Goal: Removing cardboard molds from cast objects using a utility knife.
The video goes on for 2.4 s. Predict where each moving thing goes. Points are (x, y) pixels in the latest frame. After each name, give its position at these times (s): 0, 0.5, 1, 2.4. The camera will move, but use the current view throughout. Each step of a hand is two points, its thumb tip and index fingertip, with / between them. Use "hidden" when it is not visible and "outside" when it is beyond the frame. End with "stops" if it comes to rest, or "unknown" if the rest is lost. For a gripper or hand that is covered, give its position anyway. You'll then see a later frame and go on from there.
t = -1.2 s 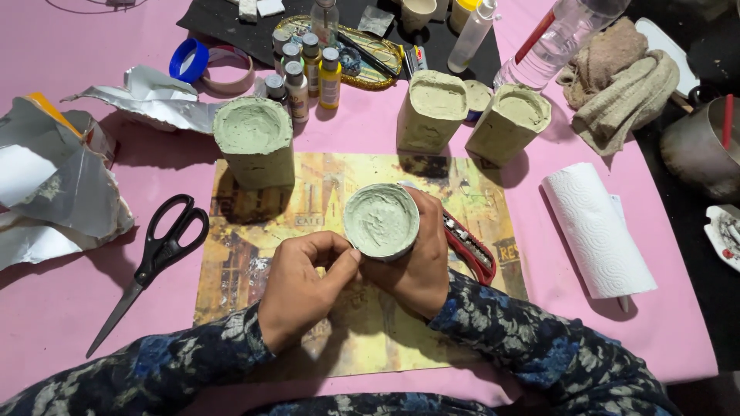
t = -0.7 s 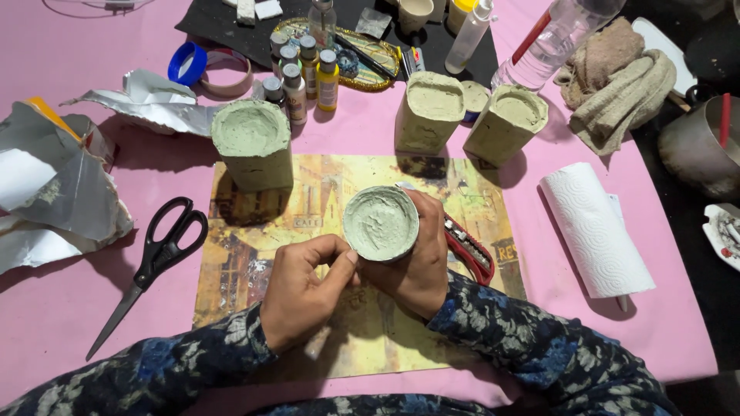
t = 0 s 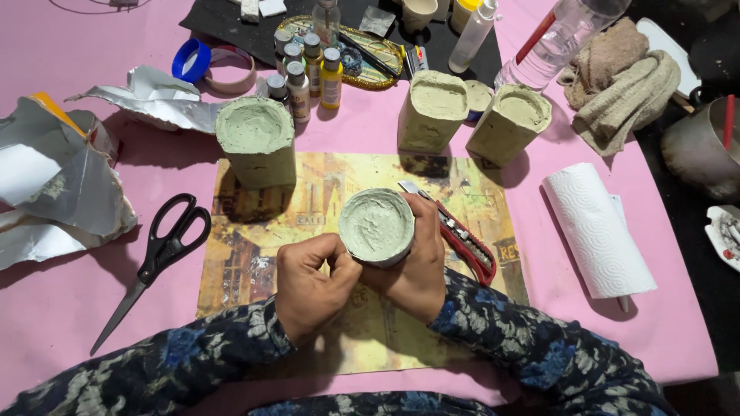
left hand: (351, 261)/(342, 274) (355, 259)/(345, 270) (367, 257)/(353, 264) (351, 257)/(335, 271)
right hand: (355, 258)/(394, 199) (352, 261)/(392, 194) (355, 262)/(404, 193) (356, 276)/(368, 201)

